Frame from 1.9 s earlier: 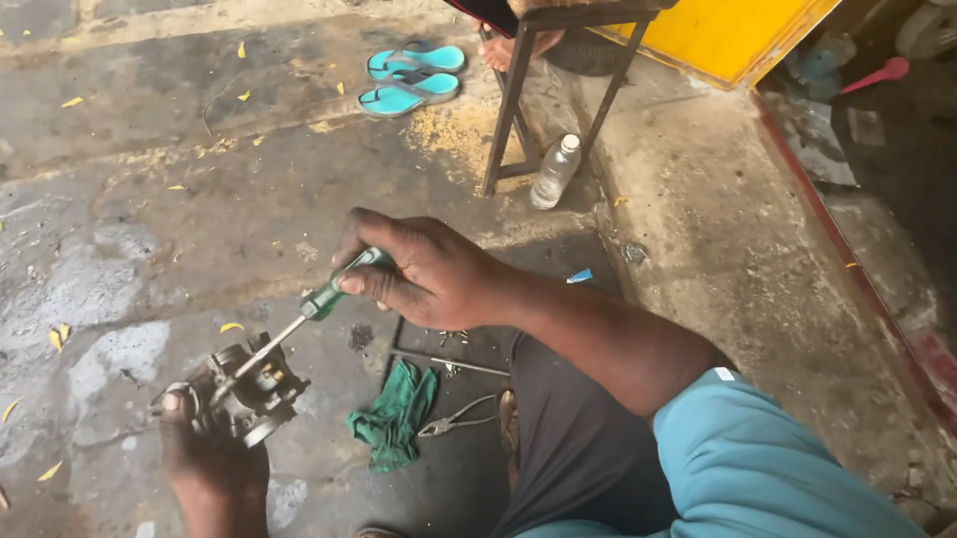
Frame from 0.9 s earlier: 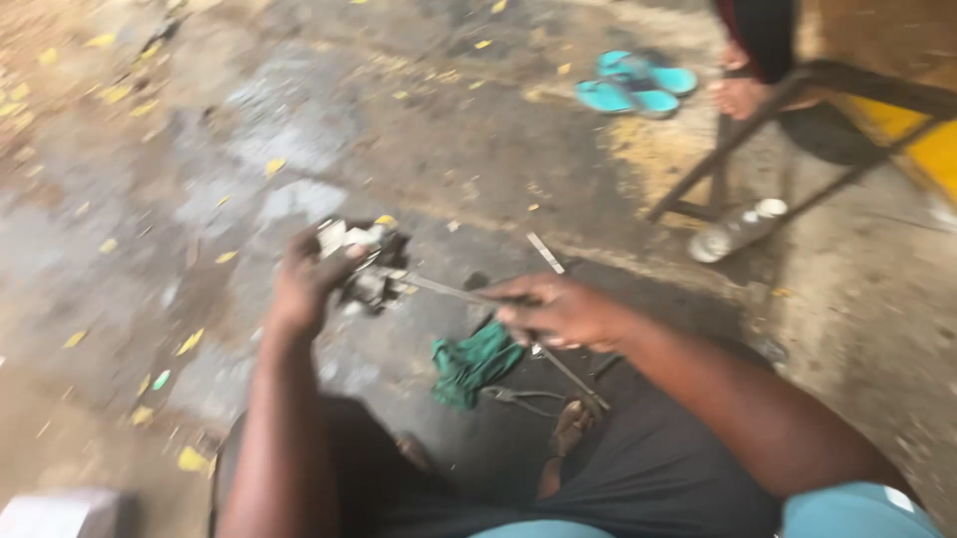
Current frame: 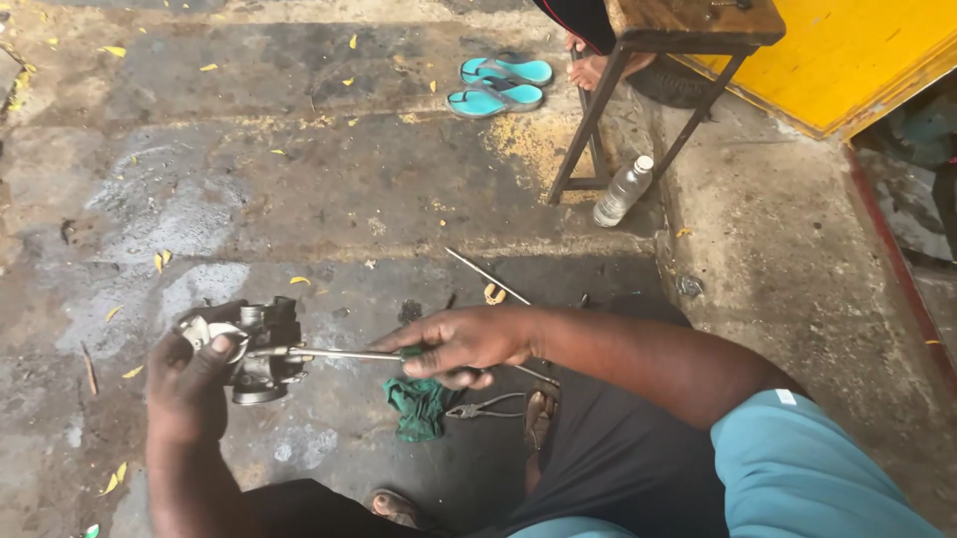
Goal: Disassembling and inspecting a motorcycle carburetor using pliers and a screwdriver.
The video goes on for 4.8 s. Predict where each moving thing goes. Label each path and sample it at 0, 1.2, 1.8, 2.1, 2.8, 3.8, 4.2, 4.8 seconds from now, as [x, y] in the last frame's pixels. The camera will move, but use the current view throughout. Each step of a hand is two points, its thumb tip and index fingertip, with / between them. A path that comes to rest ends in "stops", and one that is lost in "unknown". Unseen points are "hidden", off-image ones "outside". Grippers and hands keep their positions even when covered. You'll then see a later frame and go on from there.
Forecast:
metal carburetor body: [254, 351] [247, 350] [260, 341] [262, 347] [266, 342] [273, 340] [270, 335] [377, 369]
green-handled screwdriver: [383, 356] [350, 336] [377, 331] [387, 352] [371, 326] [377, 325] [374, 323] [411, 293]
left hand: [227, 339]/[230, 310] [216, 337]/[230, 312] [252, 326]/[253, 314] [247, 330]/[257, 307] [239, 323]/[252, 300] [246, 321]/[261, 298] [238, 318]/[257, 296] [347, 297]/[390, 301]
right hand: [411, 370]/[371, 355] [423, 353]/[396, 341] [409, 355]/[377, 331] [406, 353]/[385, 341] [408, 337]/[369, 324] [420, 333]/[374, 318] [425, 360]/[391, 336] [405, 342]/[387, 318]

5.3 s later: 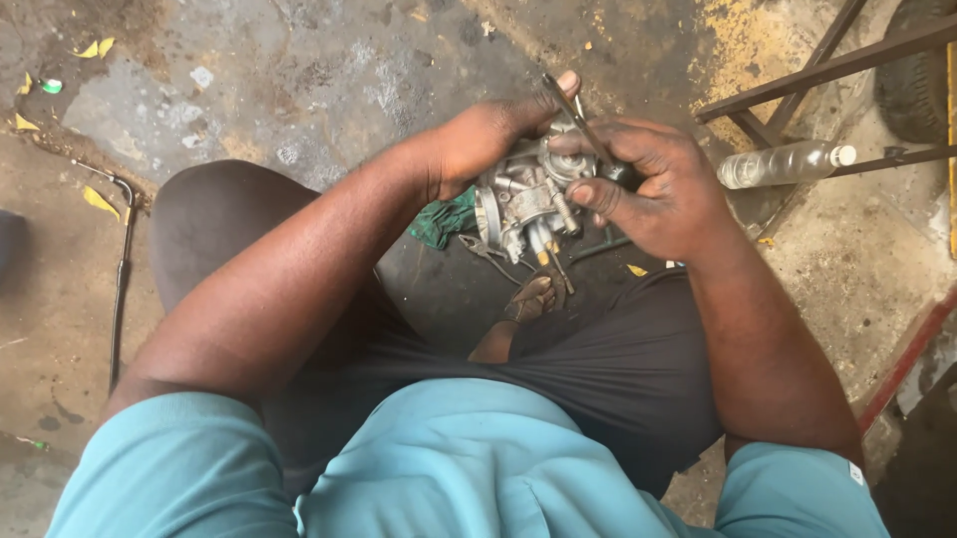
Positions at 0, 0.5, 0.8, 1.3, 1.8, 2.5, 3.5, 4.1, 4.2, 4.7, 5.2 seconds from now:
metal carburetor body: [526, 197] [533, 179] [534, 174] [528, 180] [526, 182] [519, 163] [525, 140] [566, 100] [581, 102] [570, 112] [548, 117]
green-handled screwdriver: [591, 138] [625, 120] [615, 115] [616, 122] [613, 107] [605, 104] [626, 110] [686, 109] [695, 102] [681, 104] [653, 116]
throttle pulley with coil spring: [568, 160] [575, 148] [572, 140] [562, 142] [566, 148] [550, 124] [557, 109] [644, 89] [648, 84] [635, 110] [614, 129]
left hand: [562, 84]/[568, 151] [566, 67]/[539, 112] [554, 65]/[535, 116] [544, 61]/[542, 88] [539, 63]/[555, 143] [530, 60]/[537, 109] [534, 48]/[518, 89] [513, 30]/[521, 34] [535, 62]/[565, 48] [557, 92]/[567, 7] [500, 25]/[576, 62]
right hand: [573, 194]/[557, 148] [555, 175]/[591, 147] [547, 165]/[591, 142] [598, 153]/[578, 124] [566, 157]/[587, 141] [560, 142]/[583, 122] [584, 143]/[596, 96] [628, 112]/[663, 51] [642, 110]/[668, 50] [618, 149]/[656, 77] [595, 167]/[624, 97]

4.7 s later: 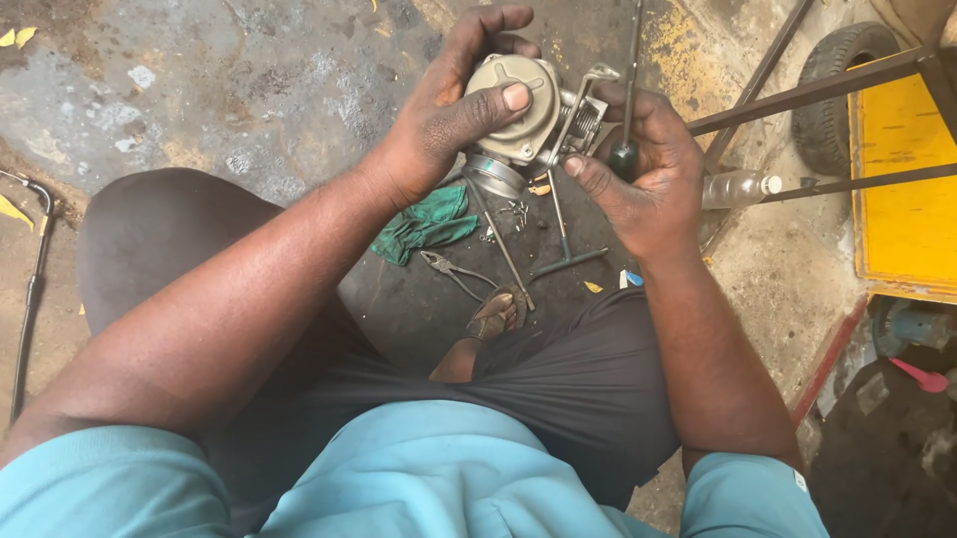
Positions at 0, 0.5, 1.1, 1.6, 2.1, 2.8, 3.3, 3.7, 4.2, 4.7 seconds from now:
metal carburetor body: [523, 120] [501, 124] [490, 129] [489, 131] [487, 134] [510, 128] [520, 110] [554, 131] [578, 154] [573, 145]
green-handled screwdriver: [628, 117] [603, 127] [589, 130] [582, 138] [573, 139] [598, 107] [615, 123] [634, 115] [676, 136] [679, 156]
throttle pulley with coil spring: [586, 121] [565, 138] [546, 145] [541, 147] [539, 148] [571, 116] [585, 121] [611, 138] [644, 155] [633, 169]
left hand: [514, 98]/[519, 16] [454, 27]/[525, 71] [428, 16]/[508, 70] [429, 15]/[505, 76] [425, 22]/[491, 83] [484, 43]/[521, 94] [533, 127]/[524, 52] [549, 208]/[545, 62] [571, 229]/[557, 98] [559, 191]/[530, 119]
right hand: [570, 158]/[605, 90] [548, 175]/[576, 107] [529, 183]/[553, 121] [523, 193]/[548, 125] [523, 191]/[545, 128] [564, 150]/[579, 83] [561, 172]/[590, 108] [578, 177]/[614, 111] [612, 196]/[643, 116] [604, 195]/[642, 136]

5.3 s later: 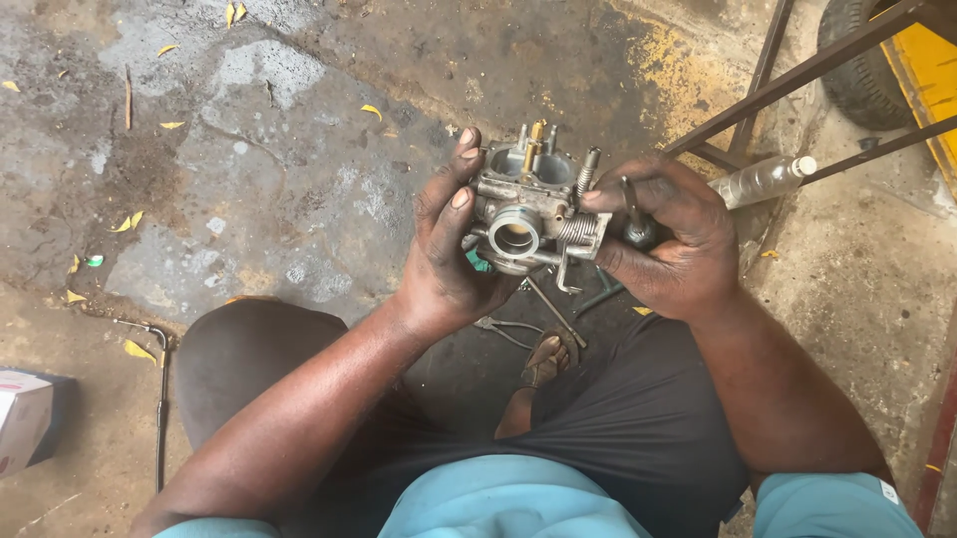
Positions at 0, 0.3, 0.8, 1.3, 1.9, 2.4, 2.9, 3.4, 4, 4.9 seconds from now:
metal carburetor body: [526, 214] [521, 211] [516, 209] [527, 211] [525, 253] [524, 291] [539, 274] [529, 300] [527, 308] [523, 285]
green-handled screwdriver: [634, 214] [638, 210] [605, 216] [558, 196] [591, 241] [568, 264] [598, 231] [586, 259] [603, 246] [568, 256]
throttle pulley with coil spring: [585, 232] [573, 232] [566, 223] [555, 216] [547, 246] [556, 265] [562, 233] [568, 270] [568, 273] [559, 260]
left hand: [549, 250]/[467, 195] [550, 252]/[465, 189] [534, 249]/[468, 157] [548, 252]/[512, 162] [538, 271]/[538, 190] [541, 293]/[561, 238] [536, 285]/[554, 227] [545, 293]/[557, 257] [540, 297]/[570, 264] [544, 275]/[554, 243]
right hand: [580, 253]/[592, 198] [578, 256]/[593, 199] [567, 251]/[591, 193] [545, 231]/[562, 188] [554, 279]/[562, 216] [542, 312]/[538, 239] [539, 266]/[561, 221] [550, 317]/[548, 253] [548, 325]/[552, 271] [562, 279]/[534, 237]

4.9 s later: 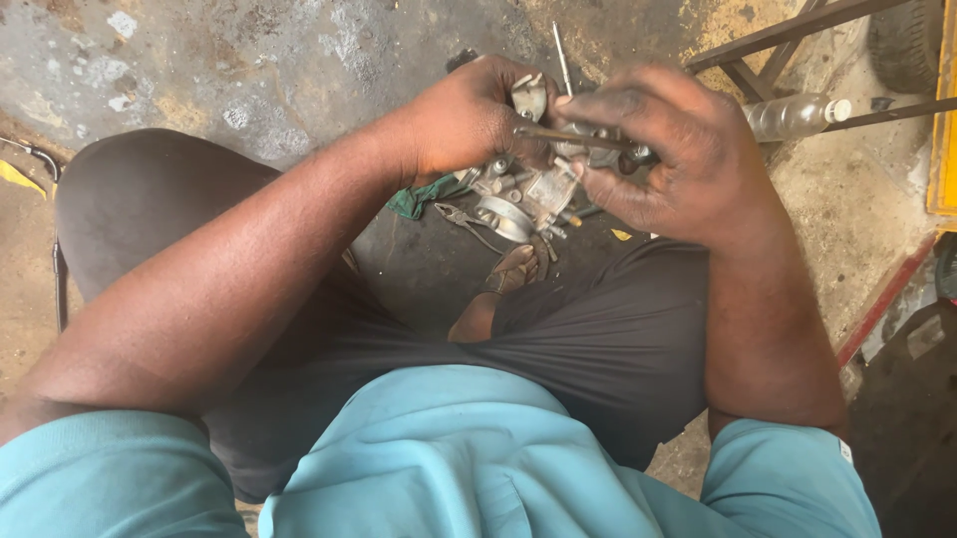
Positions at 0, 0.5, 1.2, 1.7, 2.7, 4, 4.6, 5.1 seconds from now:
metal carburetor body: [526, 176] [529, 169] [539, 177] [519, 211] [526, 206] [537, 207] stops
green-handled screwdriver: [598, 143] [654, 128] [728, 112] [611, 166] [597, 165] [640, 138] [675, 116] [634, 161]
throttle pulley with coil spring: [586, 146] [617, 121] [651, 124] [590, 170] [597, 171] [636, 157] [673, 112] [626, 169]
left hand: [548, 171]/[567, 137] [547, 159]/[558, 126] [557, 160]/[576, 126] [556, 181]/[570, 167] [568, 194]/[585, 161] [564, 204]/[582, 167] [568, 201]/[574, 171] [567, 202]/[563, 178]
right hand: [579, 174]/[567, 107] [604, 135]/[608, 85] [644, 147]/[666, 95] [595, 190]/[573, 136] [589, 196]/[565, 129] [605, 196]/[600, 161] [636, 169]/[626, 99] [609, 211]/[584, 156]

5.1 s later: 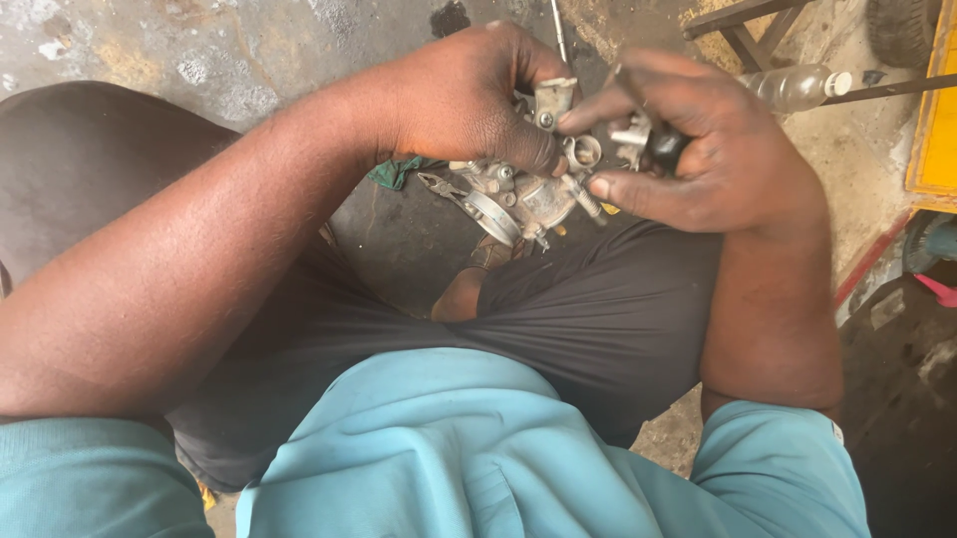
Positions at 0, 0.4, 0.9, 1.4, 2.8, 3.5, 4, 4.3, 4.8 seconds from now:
metal carburetor body: [526, 179] [528, 191] [531, 202] [534, 189] [521, 10] outside [560, 115] [581, 134] [573, 151]
green-handled screwdriver: [653, 127] [660, 120] [667, 140] [684, 110] [442, 124] [440, 146] stops
throttle pulley with coil spring: [631, 140] [634, 138] [636, 158] [629, 142] hidden hidden [753, 96] [687, 114] [650, 144]
left hand: [563, 173]/[560, 148] [559, 186]/[560, 155] [554, 204]/[567, 174] [569, 182]/[568, 162] outside outside [588, 104]/[604, 67] [605, 136]/[620, 102] [599, 161]/[617, 109]
right hand: [608, 185]/[586, 123] [594, 204]/[584, 134] [604, 221]/[579, 162] [591, 209]/[601, 140] [445, 168]/[439, 151] [445, 100]/[437, 63] [770, 112]/[770, 48] [707, 115]/[703, 76] [675, 128]/[672, 101]

